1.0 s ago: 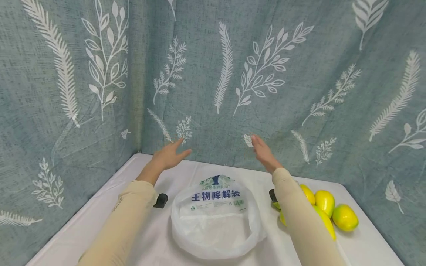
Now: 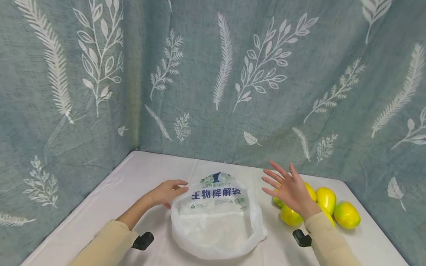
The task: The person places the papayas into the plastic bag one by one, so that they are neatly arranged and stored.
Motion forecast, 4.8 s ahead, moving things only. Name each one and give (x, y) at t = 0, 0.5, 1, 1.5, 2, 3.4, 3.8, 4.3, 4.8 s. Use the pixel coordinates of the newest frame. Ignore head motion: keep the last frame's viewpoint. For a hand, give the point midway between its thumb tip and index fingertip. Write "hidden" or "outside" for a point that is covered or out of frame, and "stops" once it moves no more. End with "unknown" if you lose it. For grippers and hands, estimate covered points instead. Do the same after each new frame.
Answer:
yellow-green papaya: (328, 217) (328, 217) (328, 217) (328, 217) (328, 217) (320, 211) (322, 206) (308, 187) (267, 176)
left hand: (181, 186) (182, 187) (184, 187) (184, 188) (184, 192) stops
right hand: (270, 161) (306, 175) (341, 192) (332, 202) (320, 205) (317, 205) (319, 201) (304, 182) (265, 171)

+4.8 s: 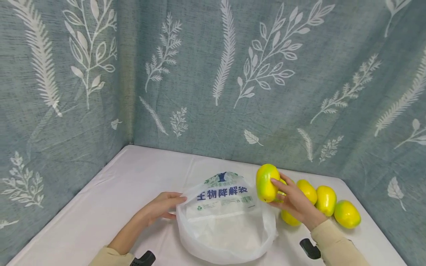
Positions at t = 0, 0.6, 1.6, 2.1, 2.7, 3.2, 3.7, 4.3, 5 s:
yellow-green papaya: (268, 183) (235, 187) (213, 199) (211, 199) stops
yellow-green papaya: (290, 217) (290, 217) (290, 217) (290, 217) (290, 217) (290, 217) (290, 217) (290, 217) (298, 213)
right hand: (266, 174) (231, 177) (213, 190) (210, 190) (223, 184) (263, 181) (307, 196) (296, 202) (292, 202)

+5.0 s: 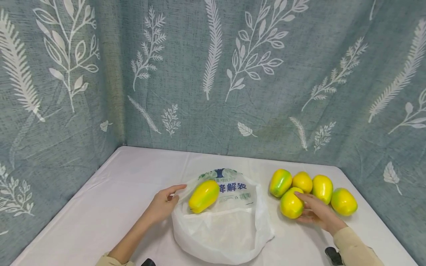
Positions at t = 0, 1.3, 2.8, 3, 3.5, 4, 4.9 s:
yellow-green papaya: (292, 203) (274, 178) (219, 202) (215, 205) (208, 213) (201, 222) (195, 222)
right hand: (288, 192) (272, 168) (213, 186) (209, 190) (201, 198) (193, 205) (190, 208)

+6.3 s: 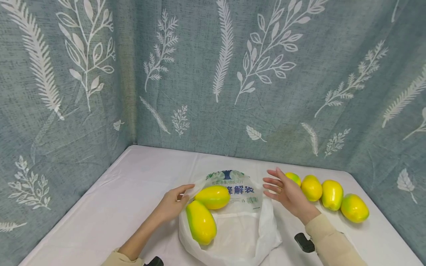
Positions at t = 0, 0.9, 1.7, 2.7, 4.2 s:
yellow-green papaya: (293, 180) (293, 180) (286, 189) (276, 185) (280, 185)
right hand: (261, 169) (293, 179) (284, 177) (275, 175) (275, 174)

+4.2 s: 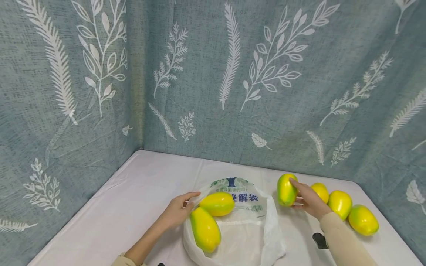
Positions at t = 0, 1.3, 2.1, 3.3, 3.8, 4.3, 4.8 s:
yellow-green papaya: (288, 190) (248, 200) (235, 235) (242, 248) (240, 253) stops
right hand: (281, 181) (243, 187) (230, 216) (236, 223) (234, 231) (238, 222) (256, 194)

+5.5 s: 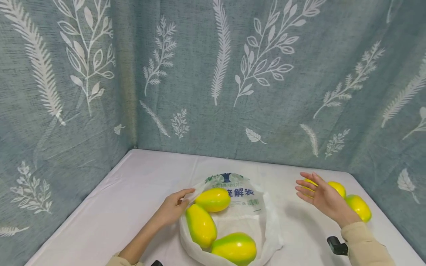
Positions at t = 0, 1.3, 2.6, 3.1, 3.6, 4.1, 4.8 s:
yellow-green papaya: (359, 208) (359, 208) hidden (356, 196) (321, 182) (285, 180) (251, 193)
right hand: (295, 173) (376, 196) unknown

